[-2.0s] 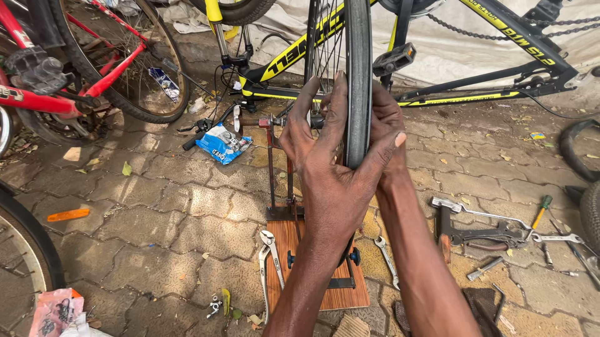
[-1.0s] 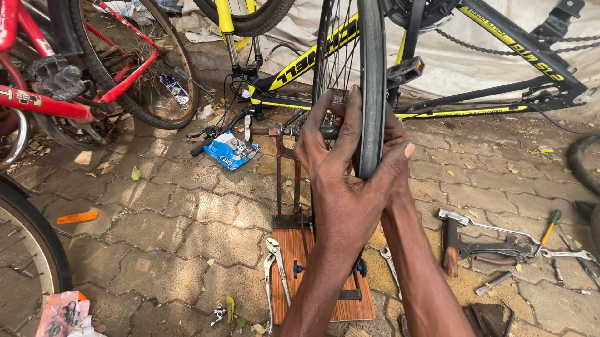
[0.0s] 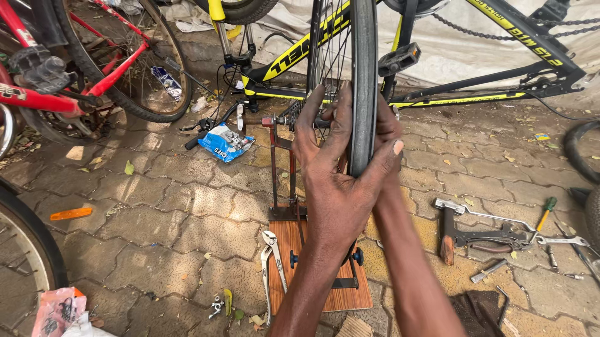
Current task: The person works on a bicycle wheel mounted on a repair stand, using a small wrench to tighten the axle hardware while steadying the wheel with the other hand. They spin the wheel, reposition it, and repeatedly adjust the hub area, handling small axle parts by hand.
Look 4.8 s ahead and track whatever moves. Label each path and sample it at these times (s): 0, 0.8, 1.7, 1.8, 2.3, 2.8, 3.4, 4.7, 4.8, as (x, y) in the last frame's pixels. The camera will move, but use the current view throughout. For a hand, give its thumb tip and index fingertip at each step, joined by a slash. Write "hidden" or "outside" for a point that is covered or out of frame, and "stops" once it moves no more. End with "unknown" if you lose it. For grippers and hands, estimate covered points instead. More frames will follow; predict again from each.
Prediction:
black spoked bicycle wheel without tyre: (345, 120) (348, 123) (350, 130) (349, 134) (346, 176) (343, 192) (341, 204) (319, 221) (319, 221)
small round silver spoke wrench: hidden hidden hidden hidden (416, 181) (386, 286) (370, 306) (357, 319) (358, 319)
left hand: (400, 150)/(349, 88) (366, 68)/(372, 66) (360, 62)/(360, 63) (357, 74)/(359, 75) (331, 224)/(340, 205) (298, 237)/(310, 232) (351, 246)/(332, 243) (344, 243)/(327, 232) (344, 242)/(328, 229)
right hand: (362, 114)/(353, 96) (364, 93)/(350, 90) (353, 101)/(364, 107) (350, 110)/(362, 109) (408, 186)/(412, 186) (381, 292)/(384, 294) (365, 310)/(368, 316) (353, 322)/(357, 326) (354, 322)/(357, 326)

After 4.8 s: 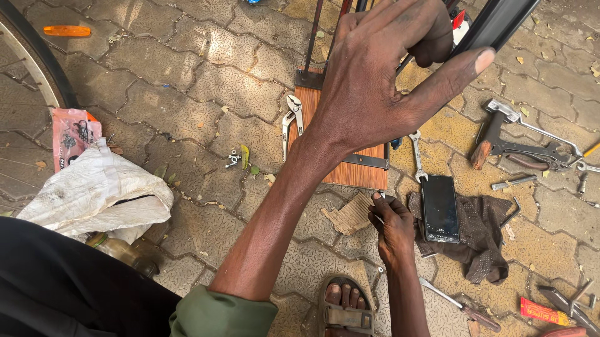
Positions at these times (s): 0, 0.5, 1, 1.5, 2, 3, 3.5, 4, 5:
black spoked bicycle wheel without tyre: (445, 28) (447, 28) (437, 32) (445, 34) (443, 39) (463, 27) (420, 22) outside outside
small round silver spoke wrench: (382, 195) (380, 195) (382, 196) (382, 195) (380, 196) (392, 200) (410, 203) (453, 148) outside
left hand: (482, 66)/(449, 50) (480, 73)/(441, 62) (415, 116)/(390, 115) (504, 35)/(457, 31) (510, 32)/(484, 19) (466, 84)/(442, 78) (377, 106)/(367, 125) (389, 102)/(390, 116) outside
right hand: (377, 195)/(378, 200) (377, 196)/(378, 201) (379, 198)/(379, 201) (378, 196)/(379, 200) (377, 199)/(378, 203) (387, 201)/(386, 206) (405, 204)/(402, 211) (443, 160)/(445, 153) outside

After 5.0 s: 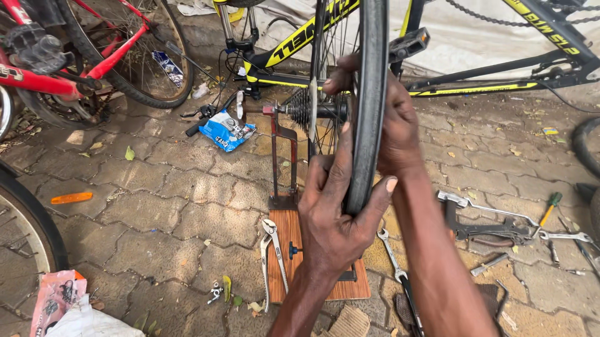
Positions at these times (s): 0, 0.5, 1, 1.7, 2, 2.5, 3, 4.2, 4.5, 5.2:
black spoked bicycle wheel without tyre: (349, 110) (348, 109) (348, 117) (346, 114) (349, 105) (349, 105) (358, 108) (358, 115) (357, 123) (359, 127)
small round silver spoke wrench: (371, 167) (353, 89) (394, 59) hidden hidden hidden hidden hidden hidden hidden
left hand: (388, 186)/(342, 127) (385, 173)/(339, 119) (396, 154)/(348, 99) (401, 132)/(344, 75) (393, 120)/(346, 62) (385, 124)/(353, 57) (386, 124)/(361, 71) (377, 73)/(355, 38) (376, 76)/(360, 45) (379, 79)/(366, 51)
right hand: (362, 95)/(341, 70) (342, 97)/(361, 72) (378, 81)/(386, 65) (361, 91)/(359, 58) (353, 69)/(348, 48) (346, 83)/(334, 75) (362, 90)/(353, 71) (377, 95)/(359, 91) (354, 104)/(359, 73) (366, 108)/(370, 113)

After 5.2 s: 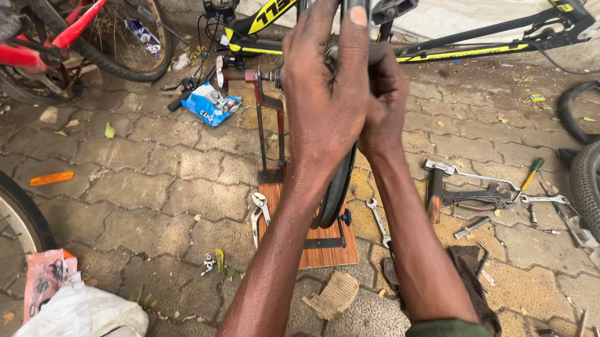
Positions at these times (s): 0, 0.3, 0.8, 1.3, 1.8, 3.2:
black spoked bicycle wheel without tyre: (339, 80) (327, 114) (325, 149) (321, 163) (313, 170) (313, 90)
small round silver spoke wrench: hidden (387, 134) (371, 244) (360, 254) (350, 261) (376, 253)
left hand: (360, 22)/outside (325, 153)/(322, 127) (289, 183)/(295, 180) (340, 177)/(320, 174) (337, 177)/(313, 177) (296, 141)/(288, 138)
right hand: (350, 63)/(353, 70) (380, 143)/(387, 143) (366, 247)/(368, 245) (355, 258)/(356, 257) (347, 265)/(348, 264) (380, 239)/(372, 239)

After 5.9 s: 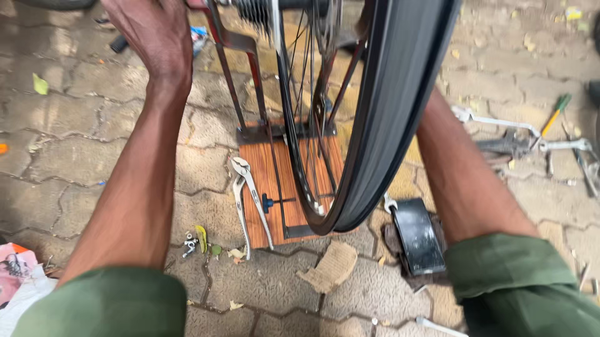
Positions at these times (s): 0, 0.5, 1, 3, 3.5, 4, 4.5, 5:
black spoked bicycle wheel without tyre: (361, 47) outside outside hidden hidden (357, 29) outside outside
right hand: (376, 4)/(372, 12) outside outside unknown

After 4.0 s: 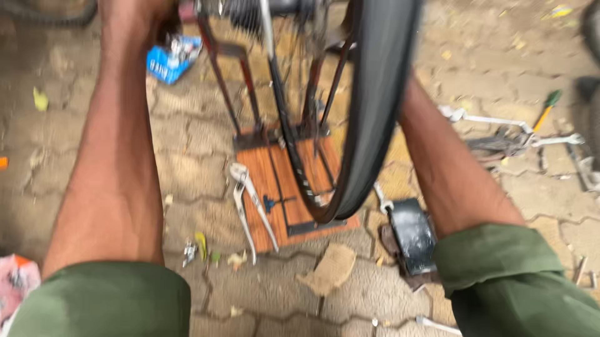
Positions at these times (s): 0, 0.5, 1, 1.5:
black spoked bicycle wheel without tyre: (342, 37) (315, 7) (315, 10) (307, 16)
right hand: (351, 1)/outside outside outside outside

